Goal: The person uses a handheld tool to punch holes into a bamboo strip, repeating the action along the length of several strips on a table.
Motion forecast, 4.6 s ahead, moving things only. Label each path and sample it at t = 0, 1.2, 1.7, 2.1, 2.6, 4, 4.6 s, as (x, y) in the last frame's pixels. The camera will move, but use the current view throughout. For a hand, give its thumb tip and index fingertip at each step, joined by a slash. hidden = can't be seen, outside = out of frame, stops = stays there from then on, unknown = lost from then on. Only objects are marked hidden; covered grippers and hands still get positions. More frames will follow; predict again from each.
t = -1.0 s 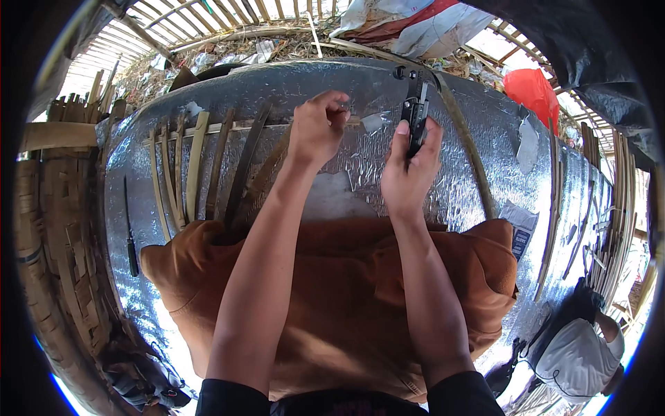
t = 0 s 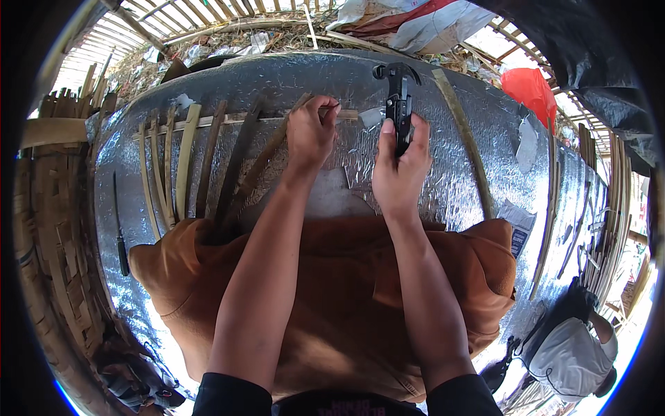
black multi-tool hammer: (398, 107) (386, 110) (381, 114) (374, 117) (363, 126) (370, 118) (356, 130)
right hand: (385, 126)/(398, 117) (377, 130)/(393, 119) (373, 132)/(387, 123) (369, 135)/(381, 124) (363, 146)/(376, 128) (362, 148)/(381, 123) (359, 154)/(374, 130)

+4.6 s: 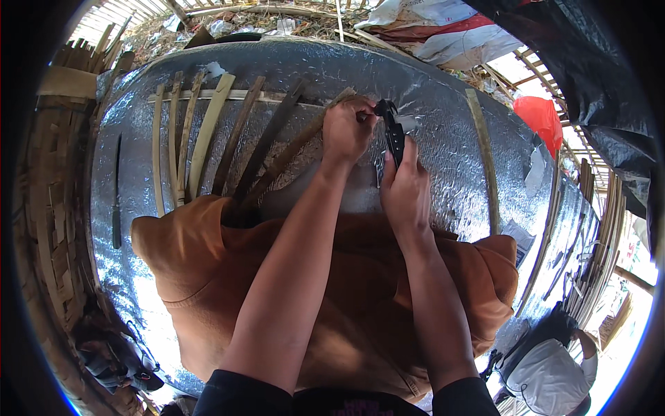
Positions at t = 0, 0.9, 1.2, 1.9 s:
black multi-tool hammer: (393, 131) (416, 121) (413, 123) (410, 124)

